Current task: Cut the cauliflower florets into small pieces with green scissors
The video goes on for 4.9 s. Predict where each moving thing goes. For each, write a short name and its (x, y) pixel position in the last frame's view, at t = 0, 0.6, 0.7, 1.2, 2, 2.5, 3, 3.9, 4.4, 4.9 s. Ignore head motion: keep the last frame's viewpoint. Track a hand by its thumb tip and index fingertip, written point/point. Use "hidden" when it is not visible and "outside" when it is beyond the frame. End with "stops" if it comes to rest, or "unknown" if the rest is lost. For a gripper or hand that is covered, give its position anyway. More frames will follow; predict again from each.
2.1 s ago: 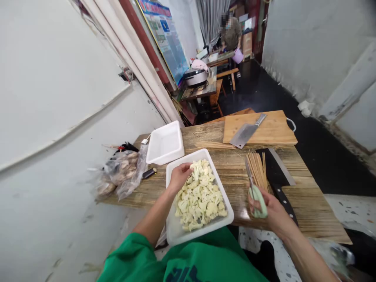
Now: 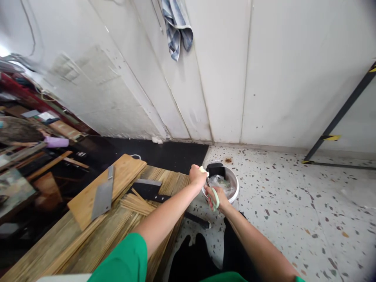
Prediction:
green-handled scissors: (212, 193) (161, 268) outside outside outside outside outside outside outside outside
cauliflower floret: (203, 171) (115, 220) (70, 256) outside outside outside outside hidden hidden hidden
left hand: (205, 173)/(201, 167) (114, 229)/(113, 208) (64, 271)/(73, 238) outside outside outside outside outside outside outside
right hand: (203, 184)/(206, 193) outside/(155, 277) outside outside outside outside outside outside unknown

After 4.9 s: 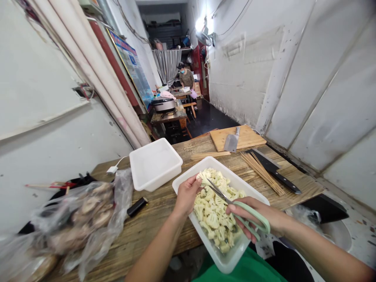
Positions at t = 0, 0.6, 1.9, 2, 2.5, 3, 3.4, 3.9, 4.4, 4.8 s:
green-handled scissors: (236, 206) (240, 211) (261, 206) (259, 208) (250, 218) (244, 214) (244, 213) (241, 215) (240, 214) (246, 210)
cauliflower floret: hidden hidden hidden hidden (208, 181) (214, 181) (212, 179) (204, 182) (207, 184) (197, 179)
left hand: (203, 178)/(205, 173) (206, 182)/(208, 175) (214, 199)/(210, 199) (212, 198)/(208, 198) (204, 180)/(206, 178) (211, 179)/(212, 177) (213, 182)/(212, 173) (209, 182)/(207, 173) (213, 186)/(211, 177) (202, 181)/(197, 173)
right hand: (229, 206)/(235, 220) (226, 212)/(240, 225) (257, 195)/(251, 206) (254, 197)/(248, 208) (240, 217)/(249, 238) (231, 218)/(246, 228) (231, 213)/(244, 228) (229, 222)/(244, 230) (227, 220)/(244, 228) (232, 216)/(249, 222)

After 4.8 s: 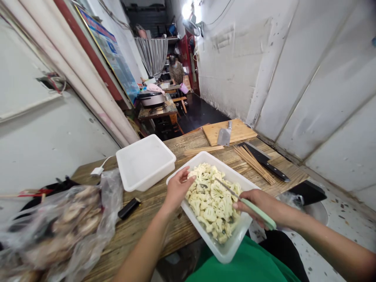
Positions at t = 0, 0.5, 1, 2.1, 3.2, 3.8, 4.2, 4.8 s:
green-handled scissors: (243, 201) (215, 165) (224, 171) (242, 194) (262, 196) (250, 204) (243, 202) (256, 200)
cauliflower floret: (192, 175) (202, 169) hidden hidden hidden hidden hidden hidden
left hand: (197, 176)/(192, 168) (207, 171)/(204, 164) (188, 185)/(189, 183) (199, 175)/(196, 162) (215, 176)/(216, 168) (208, 164)/(207, 162) (211, 164)/(209, 163) (221, 220)/(222, 200)
right hand: (230, 208)/(246, 212) (201, 177)/(206, 167) (215, 179)/(218, 174) (233, 201)/(232, 198) (253, 197)/(253, 202) (241, 208)/(248, 218) (229, 207)/(241, 211) (246, 205)/(247, 208)

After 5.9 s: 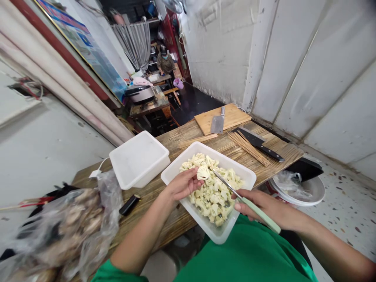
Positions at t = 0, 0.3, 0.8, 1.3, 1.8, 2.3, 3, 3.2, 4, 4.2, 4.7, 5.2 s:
green-handled scissors: (244, 200) (242, 200) (235, 195) (231, 195) (231, 193) (253, 178) (254, 180) (253, 180) (252, 183) stops
left hand: (200, 168)/(201, 171) (203, 170)/(201, 169) (203, 167)/(201, 171) (204, 170)/(201, 174) (203, 169)/(200, 174) (189, 173)/(192, 164) (200, 168)/(209, 167) (209, 195)/(223, 180) (219, 206)/(231, 184) (209, 195)/(219, 188) (188, 168)/(194, 165) (225, 186)/(222, 174)
right hand: (235, 209)/(238, 211) (231, 205)/(239, 206) (225, 204)/(233, 207) (219, 197)/(233, 210) (215, 197)/(233, 206) (244, 174)/(244, 187) (246, 175)/(242, 187) (246, 175)/(242, 188) (244, 177)/(243, 190) (245, 178)/(243, 191) (246, 182)/(243, 195) (244, 181)/(245, 194)

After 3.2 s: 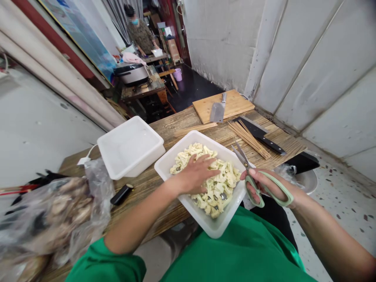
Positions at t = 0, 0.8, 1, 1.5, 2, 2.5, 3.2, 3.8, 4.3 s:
green-handled scissors: (255, 175) (254, 178) (255, 179) (255, 182) (255, 180) (249, 188) (232, 193) (230, 193) (237, 191)
cauliflower floret: hidden hidden hidden hidden hidden (194, 153) (199, 156) (202, 157) (198, 149)
left hand: (206, 188)/(221, 173) (216, 198)/(230, 177) (205, 187)/(217, 180) (184, 159)/(191, 155) (223, 179)/(221, 166) (195, 148)/(193, 153) (195, 165)/(198, 154) (201, 167)/(204, 152) (196, 149)/(189, 146)
right hand: (248, 169)/(243, 182) (246, 171)/(242, 184) (246, 172)/(243, 185) (247, 177)/(242, 189) (246, 176)/(244, 188) (243, 183)/(240, 198) (222, 191)/(227, 206) (222, 190)/(221, 202) (227, 189)/(227, 200)

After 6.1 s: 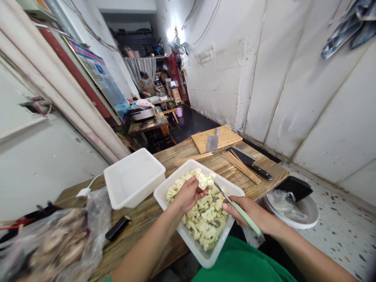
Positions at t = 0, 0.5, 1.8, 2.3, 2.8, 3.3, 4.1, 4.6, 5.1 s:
green-handled scissors: (234, 205) (269, 209) (317, 208) (329, 212) (260, 215) (220, 210) (214, 213) (211, 187) (213, 178)
cauliflower floret: (204, 180) (243, 174) (307, 180) (291, 172) (219, 172) (190, 186) (188, 190) (191, 193) hidden
left hand: (205, 177)/(205, 180) (245, 170)/(241, 172) (321, 189)/(308, 179) (298, 179)/(297, 167) (221, 180)/(216, 170) (192, 190)/(186, 176) (191, 194)/(190, 183) (195, 200)/(194, 184) (185, 199)/(186, 189)
right hand: (221, 207)/(228, 214) (258, 205)/(264, 219) (306, 199)/(314, 214) (323, 202)/(311, 209) (249, 216)/(251, 226) (209, 214)/(221, 217) (200, 214)/(215, 224) (196, 194)/(204, 189) (205, 189)/(209, 184)

